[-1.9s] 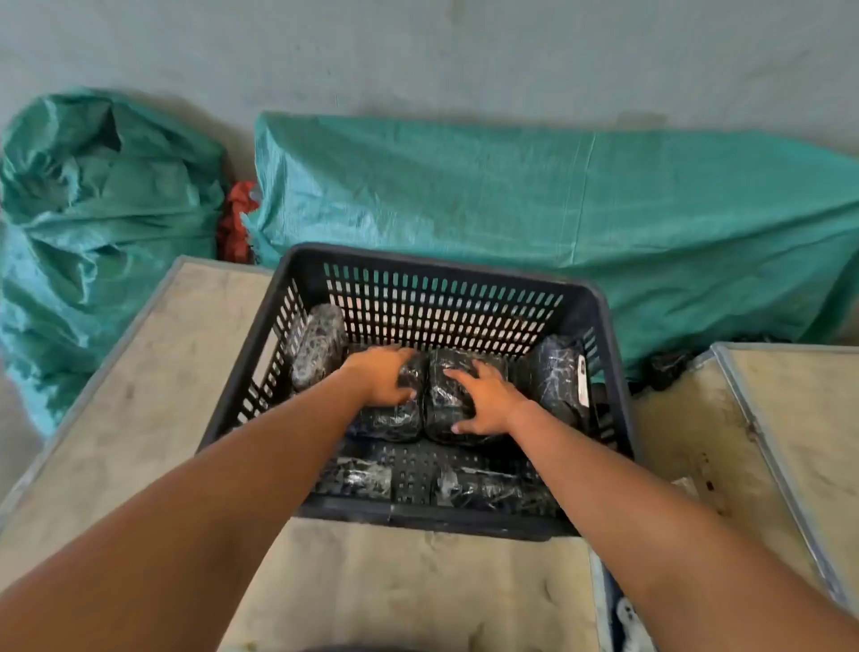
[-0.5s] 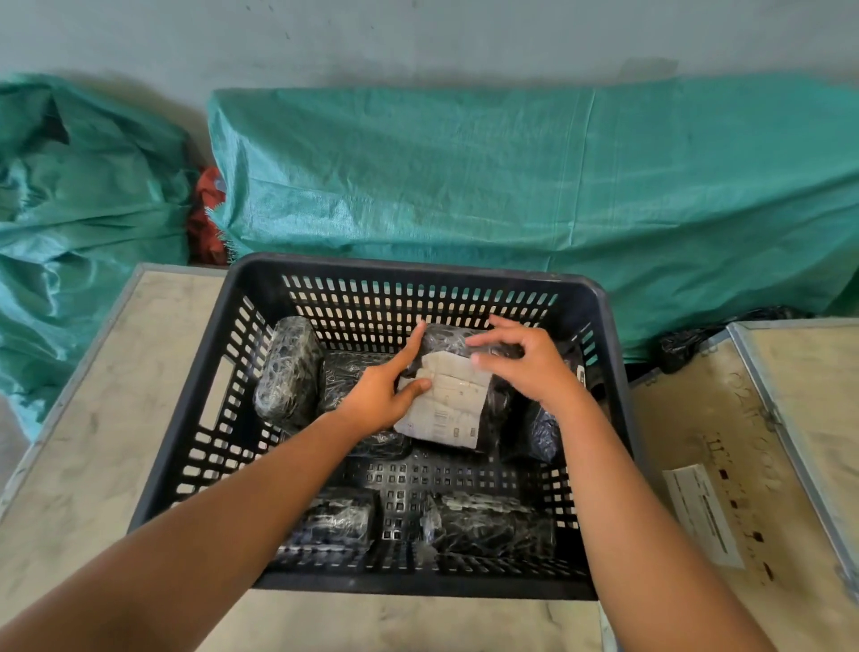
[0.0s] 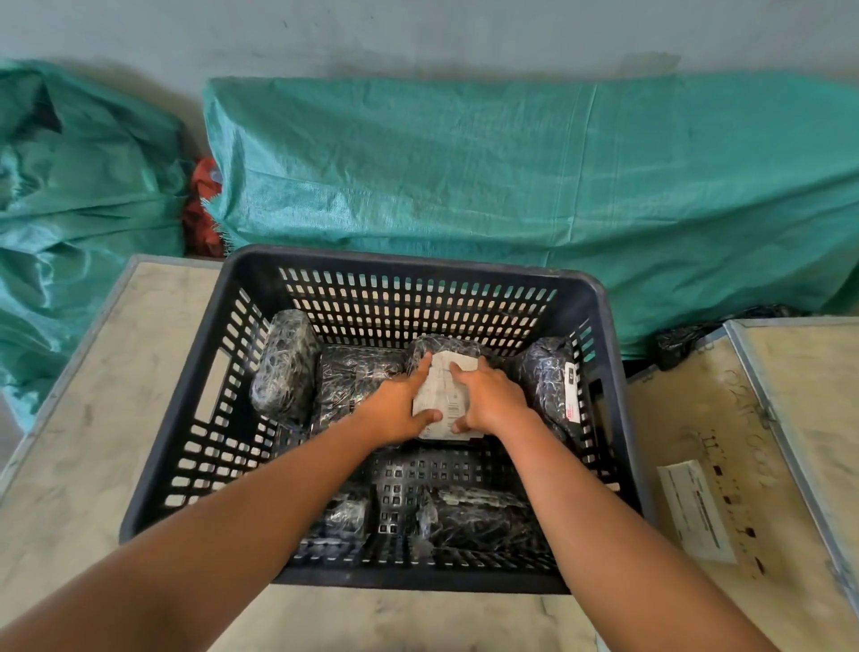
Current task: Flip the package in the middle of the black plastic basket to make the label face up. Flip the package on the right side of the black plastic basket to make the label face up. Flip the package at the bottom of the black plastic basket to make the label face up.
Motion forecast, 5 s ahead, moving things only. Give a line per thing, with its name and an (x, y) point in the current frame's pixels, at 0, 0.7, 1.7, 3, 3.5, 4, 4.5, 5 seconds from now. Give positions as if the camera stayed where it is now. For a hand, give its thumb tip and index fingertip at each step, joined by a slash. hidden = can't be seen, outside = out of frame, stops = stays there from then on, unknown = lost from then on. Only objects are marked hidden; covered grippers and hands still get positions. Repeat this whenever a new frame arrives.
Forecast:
black package with red-printed white label: (548, 387) (548, 387) (531, 405) (450, 387) (459, 405) (459, 412) (513, 550) (513, 550)
black wrapped package with white barcode label: (478, 520) (478, 520) (478, 520) (478, 520) (478, 520) (478, 520) (472, 510) (473, 474)
left hand: (437, 412)/(426, 352) (432, 414)/(422, 365) (482, 436)/(471, 363) (431, 356)/(442, 330) (432, 452)/(433, 362) (431, 446)/(428, 359) (440, 494)/(459, 463) (435, 494)/(460, 440)
right hand: (452, 434)/(451, 360) (449, 427)/(455, 378) (510, 393)/(525, 346) (466, 403)/(486, 345) (466, 455)/(498, 370) (471, 443)/(487, 369) (521, 543)/(501, 509) (501, 501)/(488, 453)

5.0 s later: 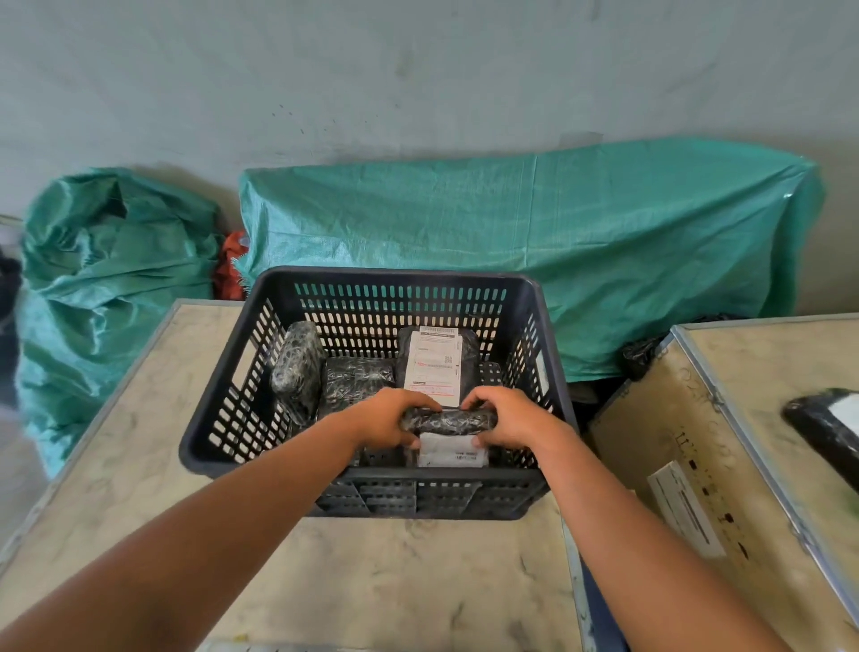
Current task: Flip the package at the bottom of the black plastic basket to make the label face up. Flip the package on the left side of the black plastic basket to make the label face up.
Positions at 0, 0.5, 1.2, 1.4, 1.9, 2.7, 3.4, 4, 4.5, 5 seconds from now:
black wrapped package with white barcode label: (450, 434) (448, 399) (451, 340) (441, 353) (441, 359) stops
black wrapped package with long white label: (356, 389) (356, 389) (356, 389) (356, 389) (356, 389) (356, 389) (350, 390) (350, 390) (332, 380) (348, 345)
left hand: (418, 446)/(437, 406) (427, 386)/(395, 319) (425, 341)/(426, 292) (416, 349)/(417, 306) (428, 388)/(414, 329) (366, 356)/(368, 329) (246, 361)/(244, 325) (245, 361)/(252, 328) (239, 361)/(250, 332) (267, 324)/(269, 300)
right hand: (471, 448)/(459, 412) (482, 373)/(474, 373) (467, 336)/(468, 296) (451, 367)/(457, 316) (452, 374)/(463, 325) (454, 375)/(465, 343) (340, 437)/(332, 379) (362, 434)/(334, 383) (340, 386)/(318, 357) (373, 319)/(350, 287)

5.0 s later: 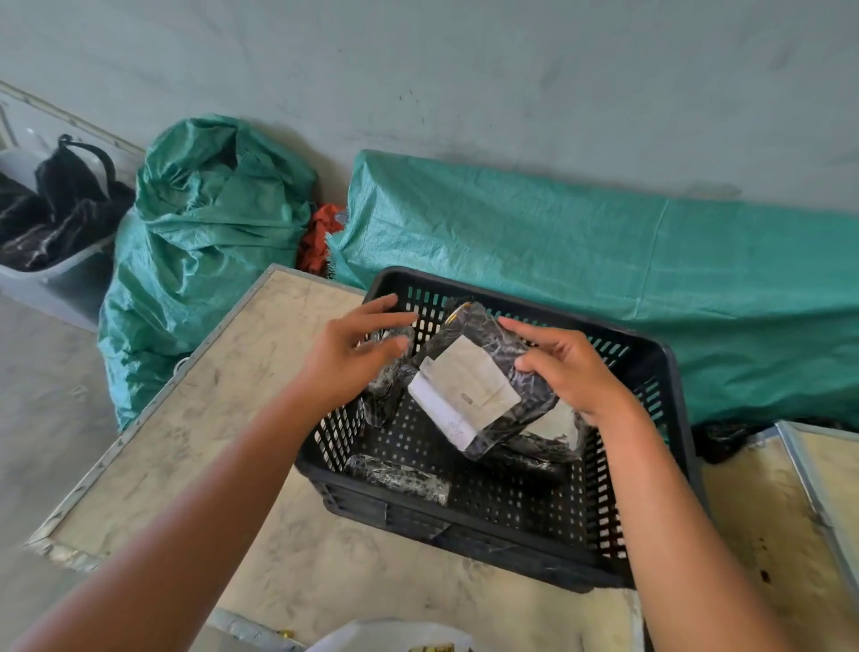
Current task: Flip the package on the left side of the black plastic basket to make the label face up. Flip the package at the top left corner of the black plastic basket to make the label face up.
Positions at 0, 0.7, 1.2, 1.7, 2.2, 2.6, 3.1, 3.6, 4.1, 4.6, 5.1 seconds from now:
black wrapped package with long white label: (479, 380) (459, 365) (447, 379) (443, 397) (443, 400) (441, 399) (432, 421) stops
bubble-wrapped black package with white label: (387, 379) (387, 379) (387, 379) (387, 379) (387, 379) (387, 379) (388, 360) (382, 367) (410, 371) (445, 399) (452, 348)
left hand: (409, 341)/(415, 316) (434, 353)/(442, 324) (427, 408)/(434, 344) (421, 413)/(428, 367) (412, 410)/(428, 378) (439, 409)/(441, 367) (354, 389)/(353, 336) (345, 394)/(355, 340) (342, 389)/(353, 337) (408, 374)/(426, 344) (418, 353)/(434, 324)
right hand: (513, 359)/(496, 320) (474, 378)/(496, 325) (463, 397)/(476, 340) (453, 406)/(469, 367) (460, 418)/(471, 385) (454, 408)/(459, 386) (401, 374)/(397, 340) (373, 382)/(396, 356) (432, 360)/(431, 327) (507, 358)/(480, 322) (487, 362)/(506, 305)

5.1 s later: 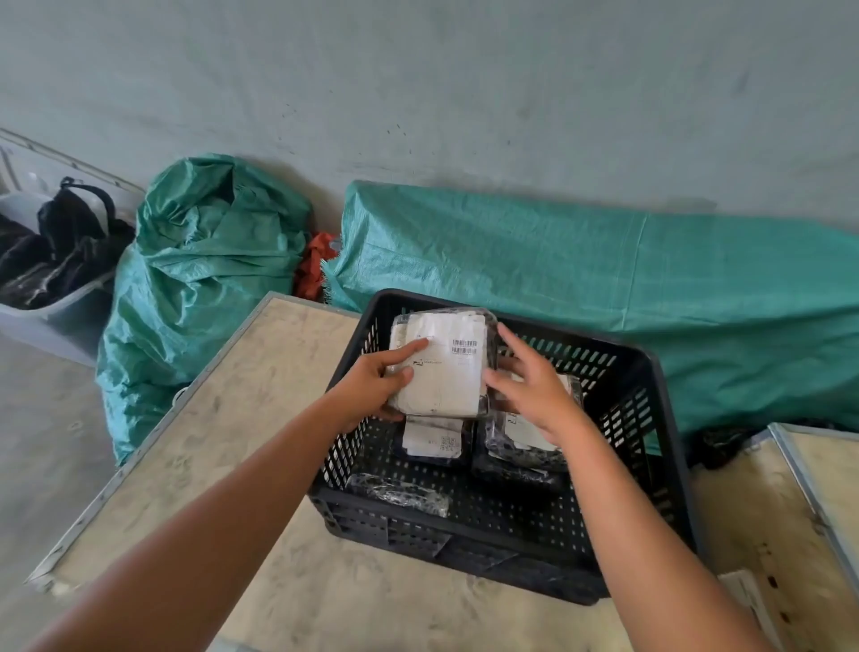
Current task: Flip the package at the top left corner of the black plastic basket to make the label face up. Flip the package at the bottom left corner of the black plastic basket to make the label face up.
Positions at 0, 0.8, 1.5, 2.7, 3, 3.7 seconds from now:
bubble-wrapped black package with white label: (443, 363) (444, 387) (445, 387) (439, 399) (439, 399) hidden
black wrapped package with white barcode label: (397, 495) (397, 495) (397, 495) (415, 476) (438, 433) (449, 389)
left hand: (413, 371)/(426, 343) (417, 442)/(408, 381) (420, 434)/(413, 383) (398, 452)/(416, 429) (412, 411)/(415, 356) (418, 393)/(428, 343)
right hand: (479, 377)/(494, 322) (452, 428)/(471, 378) (453, 423)/(466, 390) (438, 483)/(428, 463) (471, 425)/(466, 401) (458, 414)/(486, 357)

